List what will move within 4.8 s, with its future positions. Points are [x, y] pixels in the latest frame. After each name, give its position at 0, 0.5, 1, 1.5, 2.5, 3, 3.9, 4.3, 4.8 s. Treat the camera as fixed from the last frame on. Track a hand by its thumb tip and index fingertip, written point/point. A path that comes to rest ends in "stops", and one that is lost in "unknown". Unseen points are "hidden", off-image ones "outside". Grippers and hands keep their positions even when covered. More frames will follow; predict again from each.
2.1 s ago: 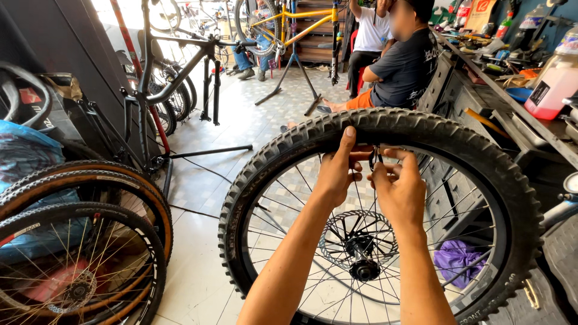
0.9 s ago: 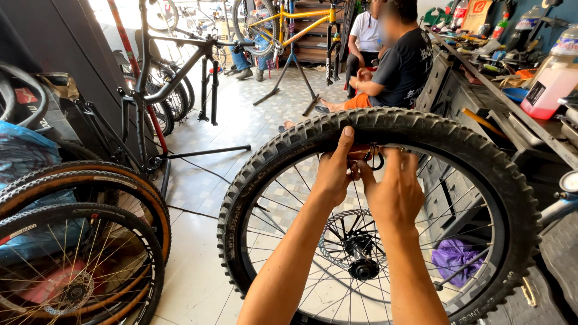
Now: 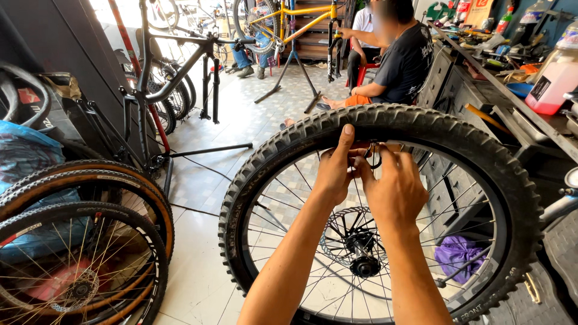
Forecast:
black mountain bike wheel with knobby tire: [363, 241] [362, 242] [363, 241] [363, 243] [364, 240] [367, 239] [369, 238] [381, 232] [371, 243]
small black loop spoke wrench: [374, 156] [374, 157] [375, 157] [376, 157] [376, 164] [378, 176] [420, 156] [367, 140] [333, 161]
left hand: [346, 130]/[366, 145] [349, 130]/[369, 146] [349, 130]/[366, 145] [351, 129]/[370, 147] [357, 135]/[366, 145] [375, 147]/[380, 152] [340, 125]/[359, 144] [268, 152]/[305, 157] [303, 210]/[274, 198]
right hand: [361, 160]/[379, 151] [382, 156]/[382, 149] [362, 164]/[383, 150] [381, 158]/[388, 150] [380, 162]/[384, 166] [375, 181]/[382, 179] [425, 158]/[423, 158] [368, 146]/[367, 145] [335, 167]/[333, 167]

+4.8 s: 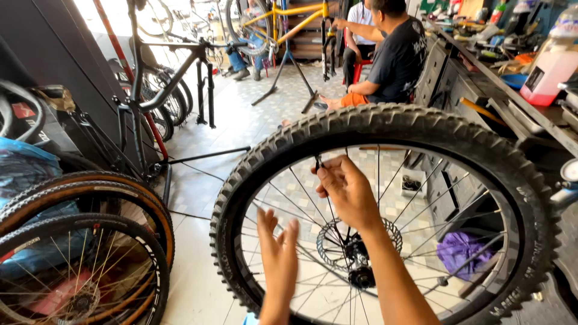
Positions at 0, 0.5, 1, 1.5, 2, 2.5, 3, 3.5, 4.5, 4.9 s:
left hand: [290, 218]/[264, 205] [298, 156]/[317, 159] [310, 166]/[317, 161] [311, 163]/[314, 162] [314, 169]/[315, 169] [308, 168]/[313, 163] [304, 168]/[311, 164] [312, 165]/[312, 163] [313, 167]/[325, 162] [312, 163]/[319, 156]
right hand: [320, 172]/[319, 172] [329, 172]/[323, 173] [326, 166]/[319, 168] [320, 169]/[323, 160] [326, 174]/[320, 170] [323, 175]/[326, 175] [318, 176]/[320, 172] [319, 177]/[319, 172] [332, 164]/[324, 188] [310, 177]/[325, 174]

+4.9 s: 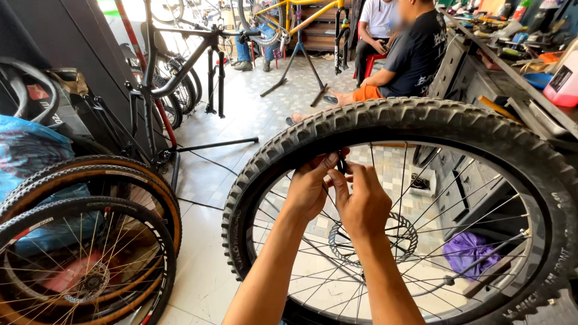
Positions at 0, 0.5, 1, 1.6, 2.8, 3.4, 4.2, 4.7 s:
left hand: [333, 156]/[339, 149] [337, 161]/[343, 161] [332, 160]/[338, 153] [338, 161]/[338, 163] [335, 160]/[350, 156] [332, 160]/[340, 153] [332, 155]/[334, 157] [328, 154]/[327, 151]
right hand: [332, 170]/[347, 168] [358, 157]/[340, 173] [333, 173]/[349, 171] [349, 167]/[334, 180] [357, 162]/[340, 175] [329, 175]/[347, 171] [343, 164]/[330, 171] [328, 170]/[349, 163]

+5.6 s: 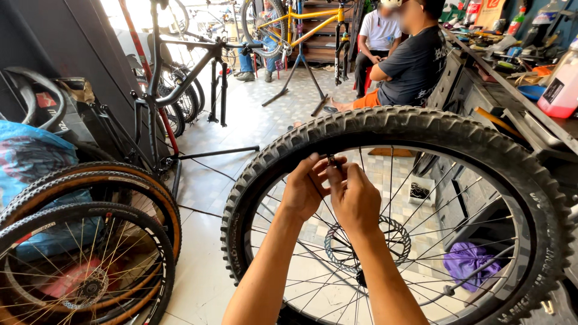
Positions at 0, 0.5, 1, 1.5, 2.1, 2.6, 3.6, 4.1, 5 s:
left hand: [312, 155]/[337, 159] [289, 146]/[326, 154] [290, 147]/[324, 155] [292, 146]/[334, 155] [292, 147]/[328, 156] [294, 144]/[321, 159] [295, 147]/[327, 154] [298, 145]/[328, 155] [334, 160]/[335, 163]
right hand: [326, 171]/[338, 173] [340, 163]/[321, 177] [324, 176]/[335, 164] [339, 163]/[339, 159] [337, 165]/[339, 154] [329, 175]/[338, 162] [335, 166]/[341, 160] [340, 168]/[345, 159] [342, 168]/[338, 174]

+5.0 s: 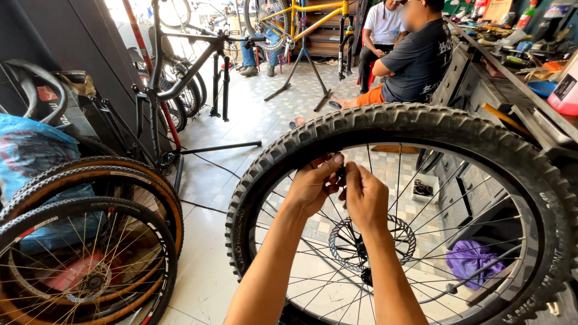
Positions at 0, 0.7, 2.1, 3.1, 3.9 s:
right hand: [348, 166]/[343, 172] [345, 170]/[349, 159] [343, 171]/[351, 156] [337, 172]/[348, 160] [343, 170]/[349, 153]

